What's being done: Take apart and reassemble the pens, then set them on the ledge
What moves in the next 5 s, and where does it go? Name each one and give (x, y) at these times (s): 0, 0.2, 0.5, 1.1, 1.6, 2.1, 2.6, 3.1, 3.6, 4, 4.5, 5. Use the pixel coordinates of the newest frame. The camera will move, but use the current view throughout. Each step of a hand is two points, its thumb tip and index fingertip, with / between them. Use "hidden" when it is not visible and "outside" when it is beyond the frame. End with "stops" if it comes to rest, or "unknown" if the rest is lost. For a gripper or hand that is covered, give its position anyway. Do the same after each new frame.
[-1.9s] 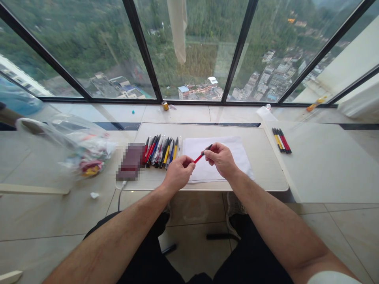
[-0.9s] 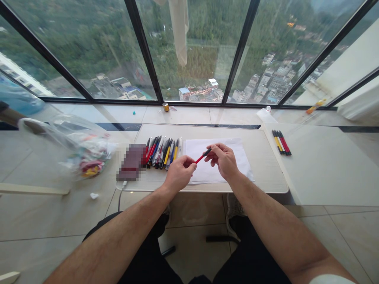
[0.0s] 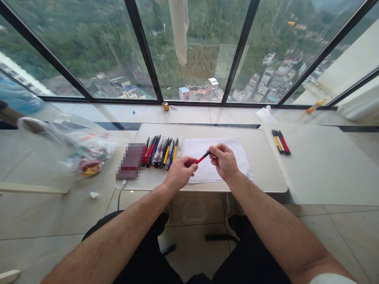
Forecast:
right hand: (210, 147)/(216, 153) (210, 147)/(215, 153) (208, 147)/(214, 154) (210, 146)/(213, 153) (212, 145)/(208, 148) (214, 144)/(209, 144) (213, 144)/(210, 145) (211, 146)/(207, 147) (208, 148)/(216, 154) (209, 148)/(212, 151) (208, 148)/(210, 150) (211, 146)/(211, 148)

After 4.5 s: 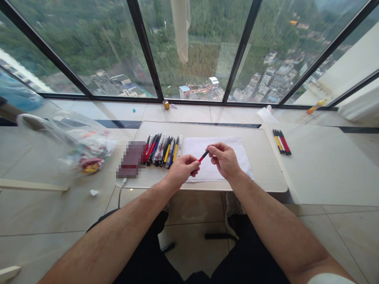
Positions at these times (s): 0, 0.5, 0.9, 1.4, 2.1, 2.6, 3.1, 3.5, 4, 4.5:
red pen with black grip: (200, 160) (201, 160) (201, 160) (202, 162) (200, 155) (201, 170) (198, 160) (201, 157) stops
left hand: (203, 163)/(199, 165) (202, 160)/(202, 165) (201, 160)/(202, 167) (205, 162)/(202, 168) (202, 157)/(201, 161) (196, 149)/(197, 150) (190, 147)/(187, 150) (187, 143)/(190, 145) (188, 143)/(190, 142) (189, 144)/(191, 145)
right hand: (209, 147)/(211, 149) (213, 145)/(212, 147) (213, 145)/(212, 147) (213, 145)/(211, 148) (205, 152)/(205, 150) (197, 165)/(197, 166) (196, 163)/(200, 165) (198, 161)/(204, 161) stops

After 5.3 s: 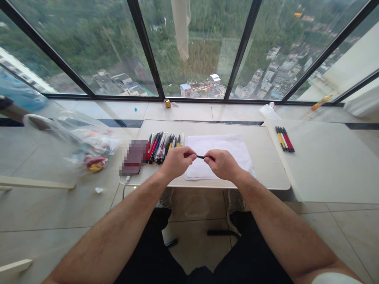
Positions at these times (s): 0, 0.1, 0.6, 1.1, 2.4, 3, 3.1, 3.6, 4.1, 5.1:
red pen with black grip: (208, 159) (208, 159) (209, 155) (211, 154) (207, 150) (207, 150) (206, 150) (206, 152) stops
left hand: (196, 156)/(196, 158) (197, 157)/(197, 159) (198, 153)/(198, 156) (201, 151)/(197, 152) (192, 144)/(187, 145) (194, 145)/(189, 146) stops
right hand: (206, 159)/(204, 162) (206, 159)/(205, 162) (204, 156)/(202, 156) (212, 155)/(204, 151) (212, 148)/(211, 156) (207, 155)/(209, 153) (209, 153)/(211, 155) (208, 153)/(209, 158) (206, 155)/(209, 155) (207, 156)/(207, 160)

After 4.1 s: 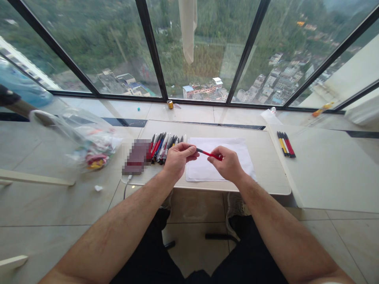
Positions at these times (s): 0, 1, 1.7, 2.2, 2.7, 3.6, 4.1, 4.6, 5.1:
red pen with black grip: (210, 155) (208, 156) (191, 152) (195, 156) (196, 159) (235, 140) (231, 143) stops
left hand: (198, 147)/(194, 148) (198, 148)/(193, 149) (191, 140)/(190, 144) (197, 145)/(195, 148) (200, 147)/(197, 151) (203, 158)/(203, 157) (199, 170)/(202, 168) stops
right hand: (208, 158)/(211, 158) (209, 158)/(208, 162) (199, 175)/(197, 155) (200, 176)/(193, 168) (199, 179)/(193, 173) (238, 138)/(231, 134) (222, 143)/(222, 141) stops

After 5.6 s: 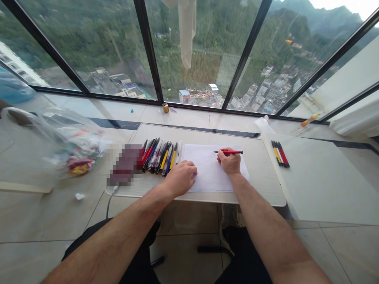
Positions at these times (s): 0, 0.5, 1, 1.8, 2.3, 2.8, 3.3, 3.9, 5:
red pen with black grip: (229, 152) (229, 152) (230, 152) (221, 160) (210, 155) (213, 157) (212, 155) (240, 143) (284, 153)
left hand: (193, 179)/(197, 178) (193, 178)/(197, 178) (193, 178)/(197, 178) (203, 166)/(198, 161) (196, 160)/(192, 160) (197, 163)/(192, 161) (194, 158)/(190, 157) (204, 166)/(199, 163) (203, 175)/(199, 174)
right hand: (220, 151)/(219, 151) (220, 151)/(220, 153) (221, 151)/(220, 152) (209, 160)/(210, 160) (222, 152)/(221, 154) (228, 151)/(228, 156) (223, 155)/(221, 150) (242, 151)/(240, 151) (289, 161)/(286, 160)

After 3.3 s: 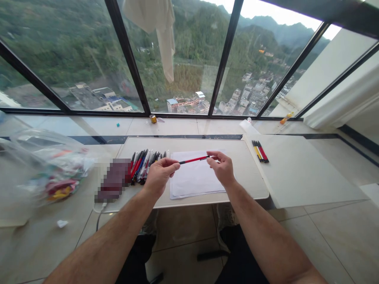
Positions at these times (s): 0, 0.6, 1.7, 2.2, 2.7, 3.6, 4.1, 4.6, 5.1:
red pen with black grip: (195, 159) (222, 146) (265, 150) stops
clear white pen: (168, 155) (168, 155) (168, 155) (168, 155) (168, 155) (168, 155) (168, 158) (189, 162) (185, 171)
left hand: (181, 165)/(178, 164) (192, 171)/(188, 169) (192, 179)/(189, 179) (193, 181)/(190, 182) (192, 181)/(192, 181) (171, 166)/(165, 166) (168, 164)/(165, 165) (190, 164)/(188, 168) (182, 156)/(184, 156)
right hand: (209, 159)/(207, 154) (226, 153)/(224, 153) (270, 157)/(268, 156) (270, 158)/(267, 155) unknown

